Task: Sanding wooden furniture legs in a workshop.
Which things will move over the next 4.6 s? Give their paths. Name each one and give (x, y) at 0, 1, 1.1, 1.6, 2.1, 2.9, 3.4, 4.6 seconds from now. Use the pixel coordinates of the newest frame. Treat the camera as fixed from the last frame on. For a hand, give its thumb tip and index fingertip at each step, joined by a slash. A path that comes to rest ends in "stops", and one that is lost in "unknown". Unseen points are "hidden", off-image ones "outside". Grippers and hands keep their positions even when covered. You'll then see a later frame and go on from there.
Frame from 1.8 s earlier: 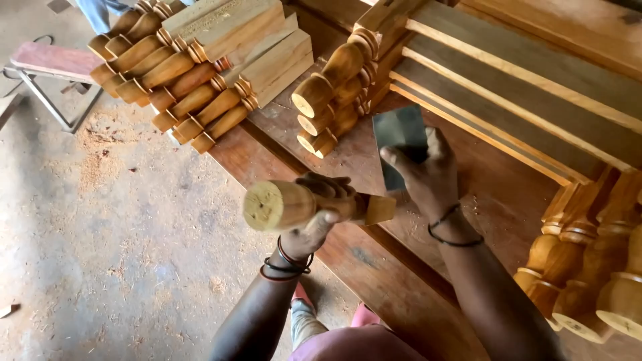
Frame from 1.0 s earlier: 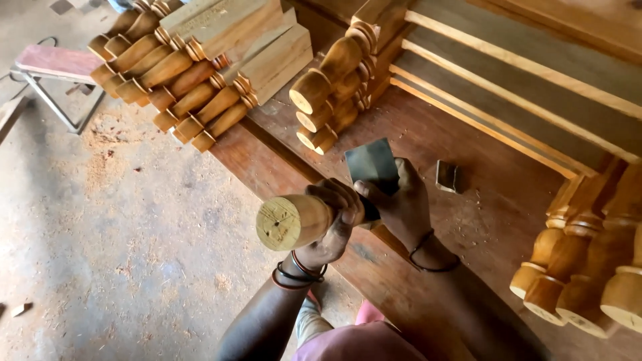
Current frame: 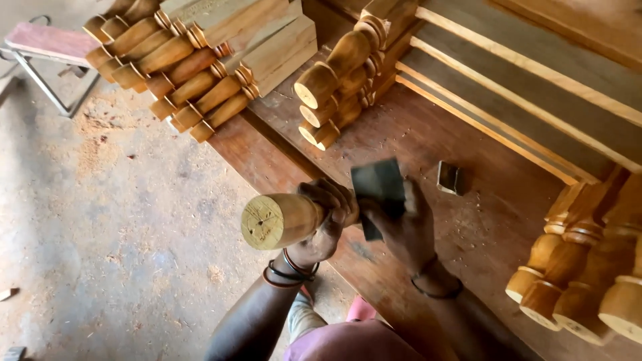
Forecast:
turned wooden furniture leg: (312, 214) (313, 203) (316, 206) (313, 200) (316, 196) (316, 200) (312, 205) (315, 216)
dark sandpaper sheet: (379, 196) (379, 173) (375, 160) (381, 186) (383, 177) (377, 158) (381, 187) (394, 148)
left hand: (347, 214)/(341, 212) (338, 196)/(320, 189) (343, 199)/(325, 192) (336, 188)/(326, 183) (340, 182)/(332, 175) (338, 188)/(327, 183) (337, 190)/(329, 184) (337, 211)/(323, 207)
right hand: (365, 203)/(385, 185) (364, 178)/(384, 164) (364, 169)/(385, 156) (365, 193)/(385, 175) (368, 180)/(387, 167) (367, 162)/(387, 152) (367, 192)/(384, 179) (379, 153)/(400, 137)

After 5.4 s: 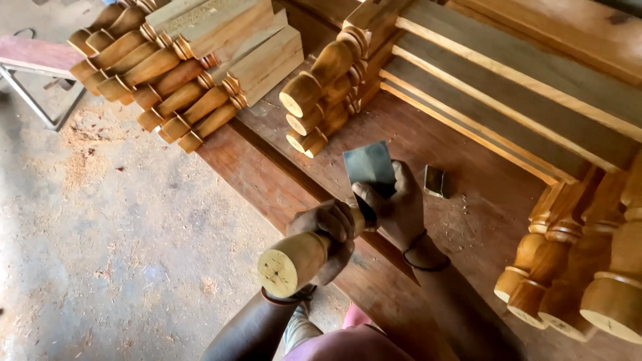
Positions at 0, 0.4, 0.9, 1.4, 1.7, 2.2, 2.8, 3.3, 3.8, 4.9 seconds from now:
turned wooden furniture leg: (323, 239) (319, 238) (300, 231) (306, 235) (311, 227) (318, 218) (315, 223) (310, 242) (305, 235) (307, 230)
dark sandpaper sheet: (369, 178) (367, 175) (379, 214) (376, 201) (381, 215) (382, 185) (388, 148) (364, 182) (372, 188) (368, 173)
left hand: (333, 225)/(317, 222) (342, 236)/(328, 227) (331, 223)/(312, 219) (333, 222)/(322, 222) (334, 211)/(323, 214) (340, 200)/(335, 201) (333, 227)/(322, 221) (336, 236)/(325, 237) (331, 225)/(322, 227) (327, 231)/(318, 218)
right hand: (359, 186)/(379, 172) (355, 180)/(378, 166) (367, 221)/(382, 204) (365, 210)/(385, 195) (366, 220)/(388, 201) (365, 190)/(387, 176) (373, 152)/(396, 140) (354, 190)/(376, 173) (358, 197)/(383, 184) (354, 177)/(382, 160)

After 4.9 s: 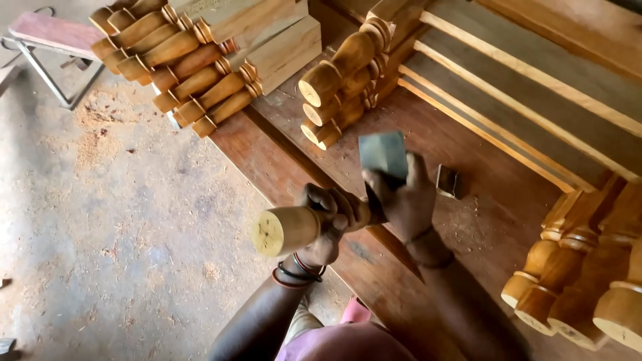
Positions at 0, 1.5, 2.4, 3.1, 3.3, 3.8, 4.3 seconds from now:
turned wooden furniture leg: (321, 221) (333, 227) (347, 228) (379, 216) (389, 211) (382, 208) (374, 205)
dark sandpaper sheet: (383, 168) (395, 187) (424, 136) (443, 171) (447, 172) (450, 157) (434, 151)
left hand: (342, 223)/(332, 210) (351, 218)/(343, 212) (364, 212)/(352, 203) (417, 229)/(403, 202) (422, 220)/(414, 208) (414, 205)/(407, 204) (404, 201)/(392, 197)
right hand: (368, 172)/(398, 157) (381, 195)/(404, 182) (422, 144)/(423, 140) (429, 185)/(446, 177) (425, 190)/(450, 182) (435, 239)/(429, 246) (447, 230)/(446, 227)

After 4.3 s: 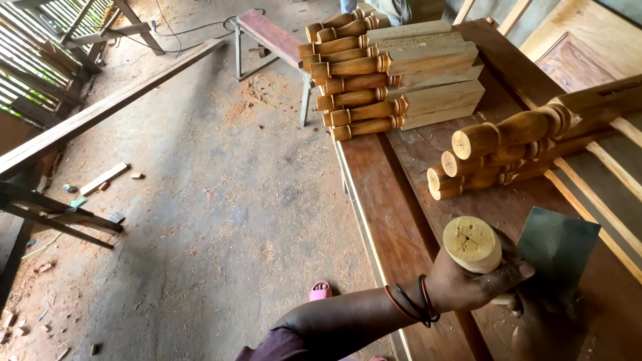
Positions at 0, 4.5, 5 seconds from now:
turned wooden furniture leg: (485, 265) hidden (432, 201)
dark sandpaper sheet: (555, 255) hidden (536, 218)
left hand: (523, 277)/(509, 267) (464, 244)/(458, 226) (397, 183)/(394, 168)
right hand: (533, 344)/(533, 340) (456, 193)/(464, 193) (436, 189)/(443, 193)

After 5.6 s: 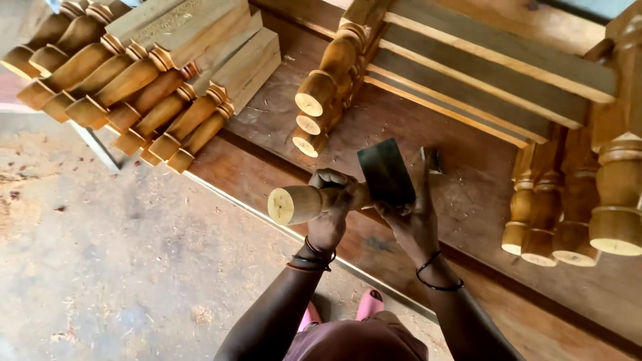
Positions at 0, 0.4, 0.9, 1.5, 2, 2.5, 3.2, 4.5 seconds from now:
turned wooden furniture leg: (331, 200) (365, 201) (383, 240) (425, 252) (424, 237) (404, 209) (403, 189) (435, 200)
dark sandpaper sheet: (386, 174) (415, 191) (466, 250) (463, 277) (462, 263) (473, 255) (430, 246) (452, 231)
left hand: (350, 186)/(341, 180) (385, 195)/(378, 188) (402, 255)/(397, 206) (438, 280)/(449, 255) (440, 270)/(453, 244) (421, 233)/(423, 199) (430, 197)/(426, 191) (457, 202)/(453, 198)
right hand: (376, 203)/(426, 155) (397, 225)/(457, 180) (471, 274)/(455, 253) (520, 311)/(480, 284) (483, 325)/(476, 305) (463, 274)/(468, 260) (429, 252)/(432, 217) (442, 249)/(449, 216)

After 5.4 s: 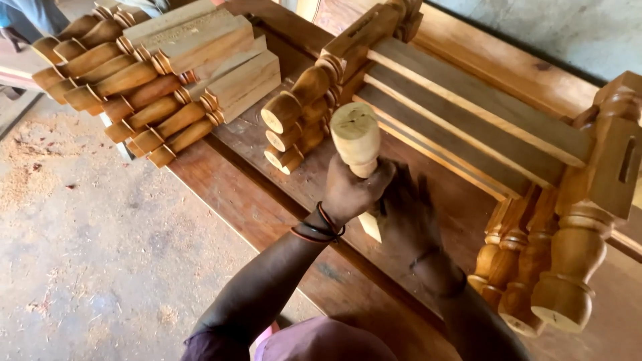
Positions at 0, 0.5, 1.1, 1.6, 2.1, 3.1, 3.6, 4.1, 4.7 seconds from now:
turned wooden furniture leg: (364, 170) (365, 179) (348, 176) (342, 168) (364, 189) (342, 174) (349, 176) (354, 182) (343, 172)
dark sandpaper sheet: (393, 189) (393, 192) (379, 188) (379, 206) (392, 191) (383, 195) (384, 196) (401, 174) (383, 206)
left hand: (387, 166)/(380, 164) (387, 179)/(379, 169) (370, 169)/(364, 171) (366, 164)/(363, 165) (380, 185)/(374, 175) (361, 175)/(357, 164) (368, 177)/(363, 169) (371, 177)/(369, 170) (364, 170)/(363, 165)
right hand: (378, 209)/(382, 180) (379, 199)/(383, 171) (377, 203)/(375, 173) (379, 216)/(374, 184) (395, 195)/(390, 168) (378, 219)/(370, 189) (382, 216)/(375, 188) (399, 189)/(393, 160) (379, 226)/(372, 195)

